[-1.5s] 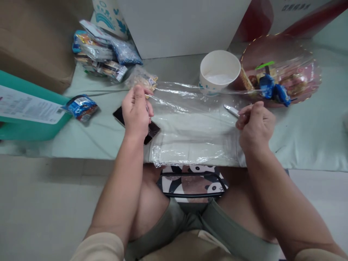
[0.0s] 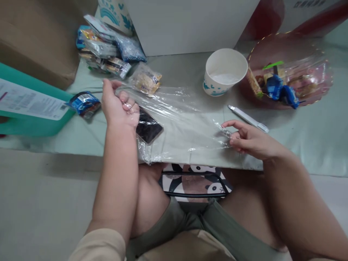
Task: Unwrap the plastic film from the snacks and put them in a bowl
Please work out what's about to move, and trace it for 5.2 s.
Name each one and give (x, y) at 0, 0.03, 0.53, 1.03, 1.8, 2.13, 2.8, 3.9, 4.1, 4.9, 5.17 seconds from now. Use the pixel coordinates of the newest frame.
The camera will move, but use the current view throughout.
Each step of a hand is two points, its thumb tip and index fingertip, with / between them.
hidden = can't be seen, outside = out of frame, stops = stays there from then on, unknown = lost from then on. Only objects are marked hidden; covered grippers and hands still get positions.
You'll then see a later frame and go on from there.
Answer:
clear plastic film sheet: (177, 125) (177, 125) (183, 125) (197, 125) (205, 129) (202, 113) (201, 106) (196, 113) (194, 110) (201, 146) (204, 125)
left hand: (104, 78)/(118, 86) (106, 77)/(120, 86) (134, 70)/(144, 89) (139, 75)/(162, 95) (178, 112)/(177, 114) (159, 92)/(159, 99) (152, 97)/(159, 80) (164, 103)/(162, 89) (165, 109)/(160, 83) (179, 123)/(183, 100) (176, 100)/(166, 93)
right hand: (225, 144)/(219, 130) (225, 143)/(220, 130) (217, 122)/(220, 113) (240, 112)/(245, 97) (253, 108)/(260, 97) (249, 110)/(261, 96) (255, 119)/(265, 97) (234, 116)/(238, 109) (227, 121)/(233, 112) (205, 139)/(209, 136) (214, 124)/(219, 124)

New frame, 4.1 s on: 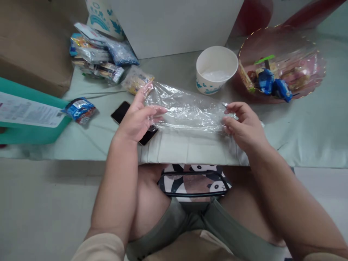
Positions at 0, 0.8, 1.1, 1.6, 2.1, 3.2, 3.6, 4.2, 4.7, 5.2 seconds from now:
clear plastic film sheet: (188, 110) (195, 145) (199, 124) (219, 112) (207, 125) (212, 135) (210, 134) (199, 133) (198, 126) (201, 130)
left hand: (158, 111)/(152, 85) (171, 123)/(175, 101) (167, 101)/(157, 94) (196, 116)/(188, 106) (196, 118)/(190, 116) (200, 126)/(194, 115) (188, 112)/(191, 115) (190, 114)/(192, 116) (184, 101)/(183, 111) (182, 113)/(182, 110)
right hand: (221, 119)/(226, 109) (199, 138)/(204, 135) (207, 122)/(212, 123) (220, 118)/(223, 121) (220, 119)/(225, 124) (222, 111)/(232, 114) (224, 113)/(235, 116) (224, 110)/(222, 105) (209, 120)/(215, 121) (209, 122)/(215, 123)

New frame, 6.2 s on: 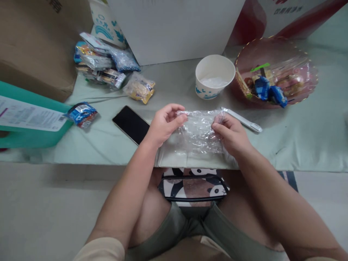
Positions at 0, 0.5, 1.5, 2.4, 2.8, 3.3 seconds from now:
clear plastic film sheet: (200, 132) (193, 118) (204, 124) (205, 124) (209, 117) (204, 120)
left hand: (190, 116)/(183, 113) (176, 107)/(169, 107) (193, 123)/(199, 121) (189, 127)/(186, 118) (188, 121)/(188, 117) (200, 118)/(202, 116)
right hand: (209, 126)/(216, 128) (205, 130)/(211, 127) (209, 126)/(209, 126) (214, 125)/(221, 110) (209, 126)/(220, 131) (203, 125)/(212, 114)

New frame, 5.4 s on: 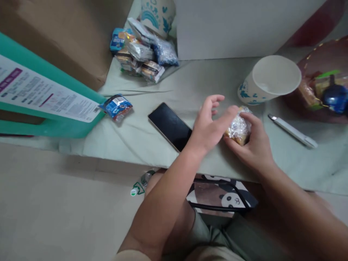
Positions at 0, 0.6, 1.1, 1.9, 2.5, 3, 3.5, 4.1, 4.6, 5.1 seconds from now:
yellow snack packets: (238, 126) (249, 112) (254, 112) (251, 118) (253, 130) (253, 132) (254, 131) (238, 130) (241, 130) (253, 130)
clear plastic film snack wrap: (238, 126) (254, 109) (261, 113) (260, 115) (260, 128) (250, 126) (253, 125) (245, 130) (253, 130) (262, 125)
white utility knife: (294, 132) (290, 122) (307, 132) (292, 125) (340, 127) stops
left hand: (233, 108)/(225, 104) (256, 115)/(244, 100) (264, 123)/(252, 100) (262, 122)/(242, 107) (250, 126)/(253, 125) (234, 116)/(233, 111) (224, 115)/(227, 116) (213, 120)/(222, 108) (221, 110)/(222, 111) (212, 95)/(208, 102)
right hand: (224, 134)/(234, 110) (281, 131)/(283, 119) (295, 137)/(281, 127) (281, 133)/(273, 127) (258, 140)/(258, 121) (262, 141)/(261, 123) (293, 128)/(291, 126) (293, 142)/(296, 139) (294, 123)/(288, 125) (299, 124)/(292, 115)

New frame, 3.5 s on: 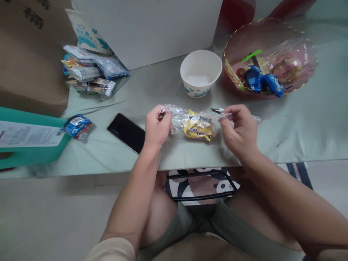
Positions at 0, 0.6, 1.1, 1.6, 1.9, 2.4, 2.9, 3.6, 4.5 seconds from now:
yellow snack packets: (197, 126) (187, 127) (187, 127) (191, 126) (187, 128) (187, 128) (187, 128) (187, 128) (197, 130)
clear plastic film snack wrap: (189, 122) (191, 127) (190, 127) (192, 121) (191, 121) (182, 119) (178, 139) (180, 141) (167, 150)
left hand: (168, 117)/(168, 118) (163, 123)/(166, 111) (162, 114)/(162, 115) (147, 103)/(144, 110) (146, 99)/(141, 106) (141, 93)/(137, 103) (139, 92)/(136, 104) (157, 108)/(151, 115) (163, 119)/(160, 128)
right hand: (222, 118)/(221, 116) (222, 131)/(217, 129) (222, 113)/(220, 115) (219, 115)/(216, 107) (224, 143)/(221, 139) (207, 128)/(202, 127) (206, 166)/(203, 174) (210, 134)/(219, 115) (194, 149)/(190, 116)

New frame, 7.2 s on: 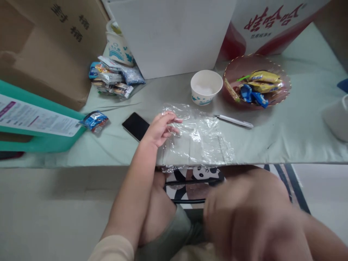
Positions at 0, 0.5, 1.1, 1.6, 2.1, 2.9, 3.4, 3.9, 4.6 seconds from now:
clear plastic film snack wrap: (196, 138) (197, 140) (193, 132) (199, 135) (200, 134) (202, 141) stops
left hand: (178, 117)/(174, 118) (174, 119)/(177, 121) (168, 114)/(168, 116) (182, 142)/(178, 127) (178, 146)/(178, 146) (171, 125)/(171, 126) (168, 124)/(169, 127) (171, 129)/(171, 129) (196, 151)/(196, 134)
right hand: (229, 258)/(207, 256) (230, 127)/(230, 132) (214, 167)/(209, 159) (221, 157)/(220, 160) (232, 147)/(234, 149) (238, 129)/(237, 134) (234, 140)/(239, 130) (236, 147)/(231, 148) (197, 161)/(200, 140)

